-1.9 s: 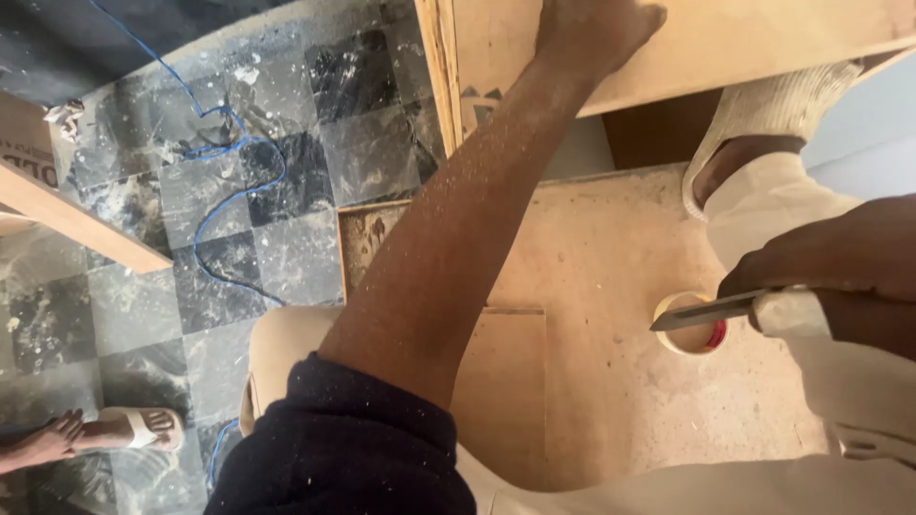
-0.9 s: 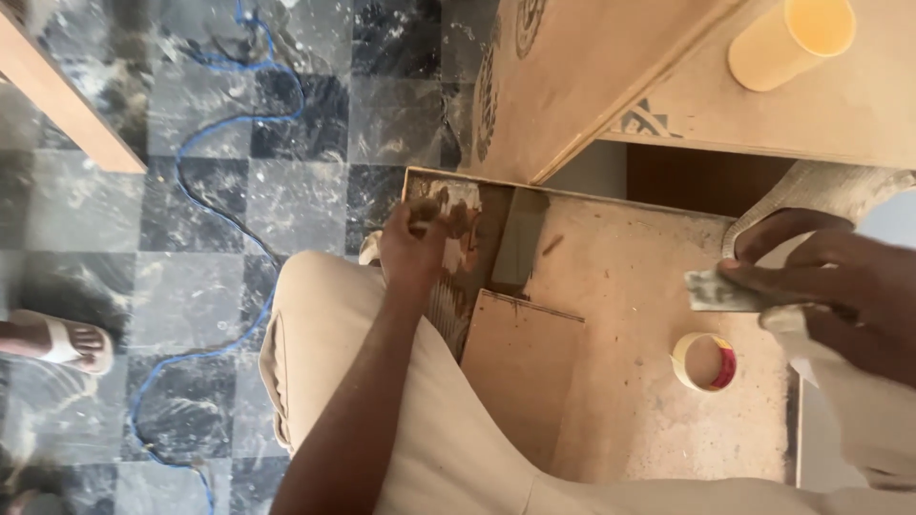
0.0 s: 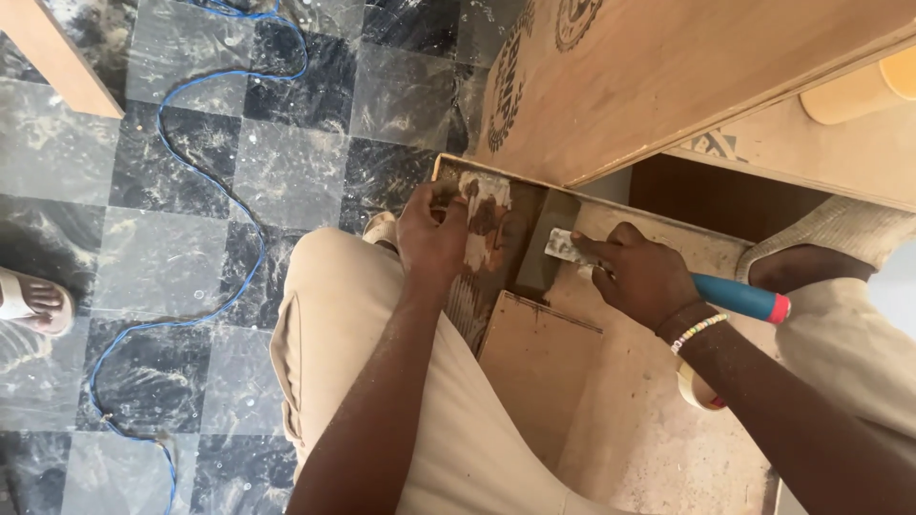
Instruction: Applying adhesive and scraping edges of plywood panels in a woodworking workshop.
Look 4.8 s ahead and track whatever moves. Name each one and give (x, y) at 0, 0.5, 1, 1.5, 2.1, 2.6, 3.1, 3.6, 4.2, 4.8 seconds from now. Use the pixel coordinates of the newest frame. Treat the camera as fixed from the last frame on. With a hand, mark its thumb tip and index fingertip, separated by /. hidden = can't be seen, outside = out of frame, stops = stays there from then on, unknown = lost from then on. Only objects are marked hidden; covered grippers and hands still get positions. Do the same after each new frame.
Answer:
chisel with blue and red handle: (670, 279) (676, 279) (681, 271) (678, 273) (678, 274) (668, 307) (674, 271) (673, 278) (673, 278) (655, 334)
left hand: (458, 199)/(452, 188) (461, 202)/(455, 191) (466, 203)/(461, 192) (466, 205)/(462, 192) (465, 204)/(461, 192) (463, 205)/(461, 194) (467, 210)/(464, 195) (468, 218)/(470, 201) (579, 309)/(572, 252) (564, 373)/(554, 309)
right hand: (597, 274)/(575, 239) (599, 270)/(575, 238) (592, 263)/(571, 238) (590, 264)/(570, 240) (586, 265)/(570, 239) (583, 296)/(566, 269) (594, 267)/(567, 240) (593, 269)/(572, 238) (590, 269)/(572, 240) (574, 320)/(560, 289)

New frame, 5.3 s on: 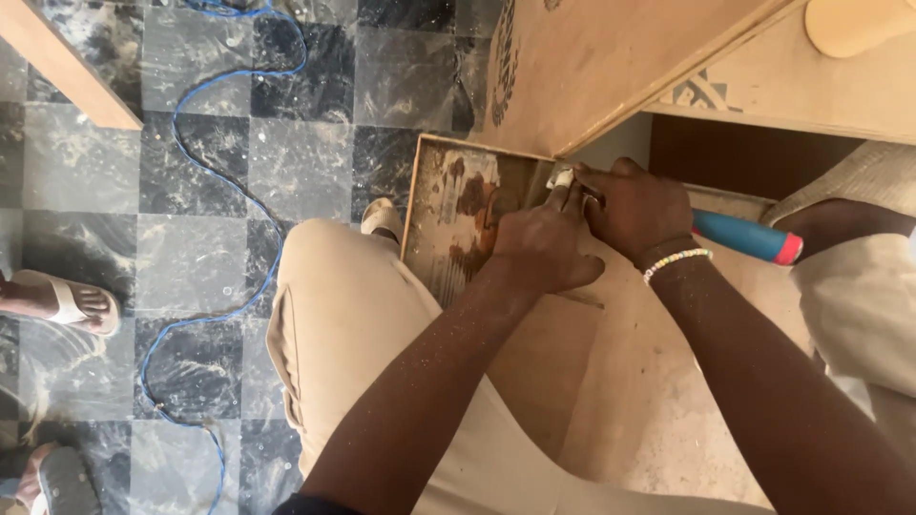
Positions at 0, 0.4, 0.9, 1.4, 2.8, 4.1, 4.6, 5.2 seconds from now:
chisel with blue and red handle: (676, 216) (683, 210) (672, 246) (662, 289) (679, 284) (685, 220) (676, 226) (679, 235)
left hand: (588, 266)/(570, 183) (588, 262)/(573, 176) (593, 288)/(568, 230) (582, 351)/(553, 265) (574, 332)/(568, 254) (574, 265)/(571, 208) (563, 266)/(571, 179) (557, 306)/(566, 202)
right hand: (590, 201)/(577, 174) (594, 199)/(580, 168) (582, 238)/(574, 207) (577, 286)/(556, 251) (591, 275)/(574, 243) (605, 213)/(580, 179) (595, 212)/(583, 192) (593, 231)/(573, 199)

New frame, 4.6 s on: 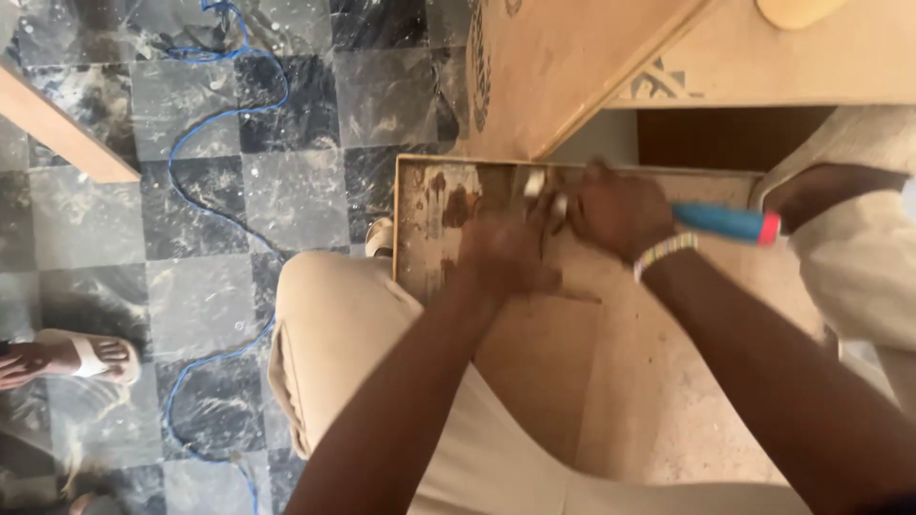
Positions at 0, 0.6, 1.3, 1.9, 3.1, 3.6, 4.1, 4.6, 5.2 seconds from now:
chisel with blue and red handle: (653, 209) (656, 218) (663, 204) (664, 216) (663, 236) (654, 278) (657, 279) (667, 218) (667, 229)
left hand: (547, 261)/(546, 175) (545, 300)/(543, 199) (570, 263)/(552, 172) (562, 291)/(551, 197) (570, 297)/(547, 213) (563, 342)/(543, 246) (568, 326)/(551, 235) (561, 277)/(551, 187) (563, 289)/(554, 193)
right hand: (573, 205)/(561, 186) (574, 223)/(552, 194) (577, 208)/(562, 178) (575, 229)/(567, 205) (578, 240)/(561, 215) (571, 278)/(548, 247) (572, 278)/(554, 238) (577, 232)/(560, 196) (577, 235)/(565, 202)

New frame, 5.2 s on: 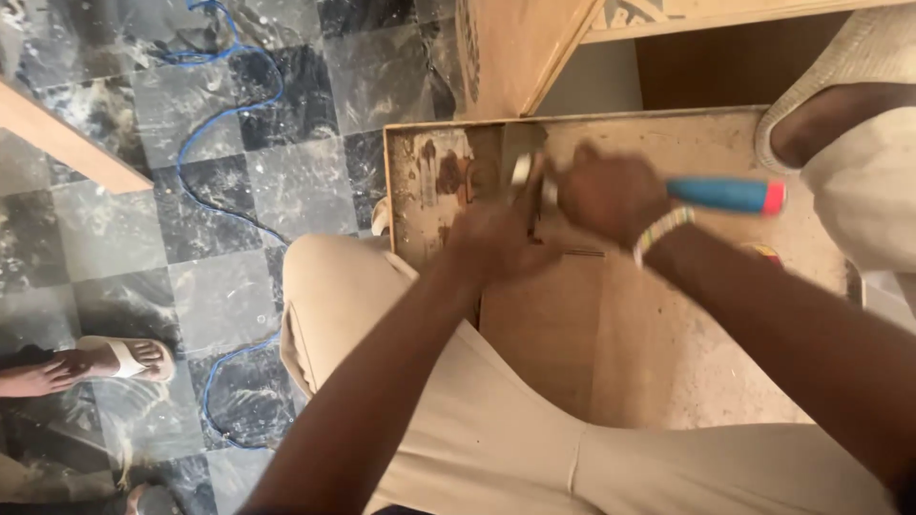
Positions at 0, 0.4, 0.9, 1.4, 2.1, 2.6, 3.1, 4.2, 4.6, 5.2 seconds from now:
chisel with blue and red handle: (650, 186) (642, 159) (654, 188) (659, 240) (651, 169) (648, 207) (646, 228) (672, 208) (665, 216) (647, 243)
left hand: (552, 256)/(534, 163) (540, 235)/(526, 148) (562, 275)/(534, 171) (558, 302)/(536, 208) (549, 246)/(536, 142) (549, 280)/(531, 181) (545, 298)/(526, 194) (567, 260)/(556, 162) (559, 283)/(552, 180) (541, 310)/(529, 215)
right hand: (562, 203)/(549, 172) (557, 171)/(536, 147) (569, 204)/(546, 174) (574, 242)/(545, 214) (573, 191)/(547, 167) (565, 210)/(552, 189) (566, 236)/(537, 213) (585, 215)/(572, 188) (582, 226)/(555, 199) (564, 231)/(553, 213)

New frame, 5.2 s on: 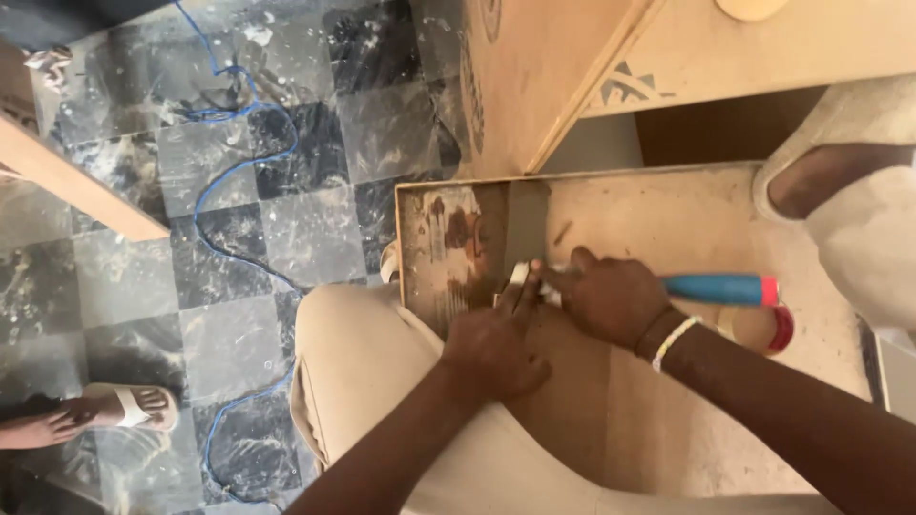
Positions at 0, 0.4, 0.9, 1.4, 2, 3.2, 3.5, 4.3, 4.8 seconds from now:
chisel with blue and red handle: (647, 285) (639, 239) (653, 248) (605, 234) (621, 230) (617, 248) (617, 189) (613, 225) (613, 200)
left hand: (543, 351)/(529, 256) (533, 306)/(525, 205) (542, 314)/(538, 207) (539, 302)/(537, 226) (545, 311)/(525, 229) (537, 326)/(526, 229) (538, 264)/(528, 180) (535, 302)/(524, 215) (533, 267)/(524, 184)
right hand: (565, 271)/(553, 253) (560, 251)/(539, 224) (580, 263)/(568, 232) (569, 226)/(579, 219) (576, 251)/(540, 227) (571, 258)/(538, 234) (579, 211)/(537, 183) (571, 244)/(533, 216) (568, 221)/(534, 191)

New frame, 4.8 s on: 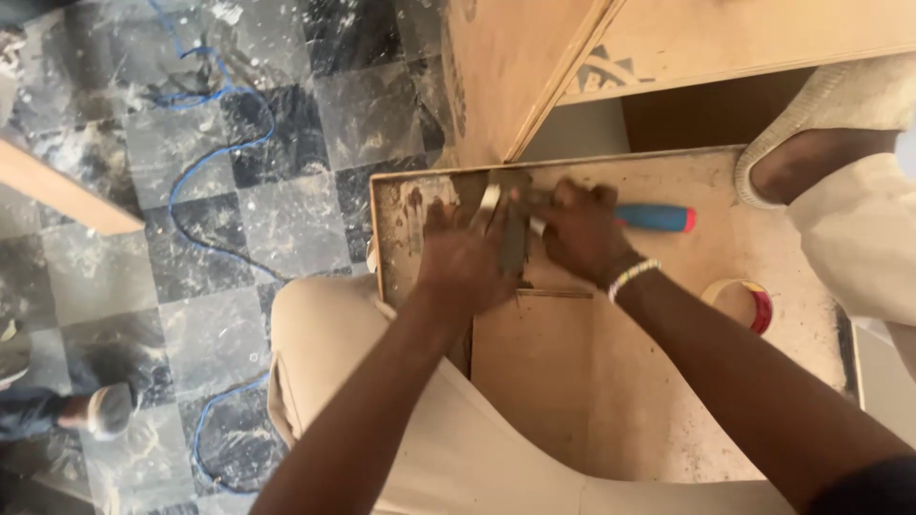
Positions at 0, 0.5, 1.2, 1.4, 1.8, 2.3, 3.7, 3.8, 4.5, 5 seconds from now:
chisel with blue and red handle: (591, 210) (591, 194) (606, 208) (600, 235) (607, 225) (609, 220) (593, 220) (592, 189) (600, 208) (619, 201)
left hand: (512, 279)/(502, 194) (513, 258)/(496, 188) (527, 286)/(509, 206) (528, 327)/(511, 232) (526, 316)/(509, 223) (532, 307)/(514, 213) (514, 315)/(500, 222) (517, 277)/(500, 189) (522, 294)/(510, 198) (540, 280)/(521, 198)
right hand: (548, 231)/(512, 200) (548, 220)/(510, 188) (569, 235)/(521, 210) (570, 258)/(518, 239) (562, 250)/(519, 229) (568, 242)/(518, 223) (564, 243)/(527, 225) (559, 212)/(516, 190) (561, 233)/(517, 205) (583, 223)/(532, 199)

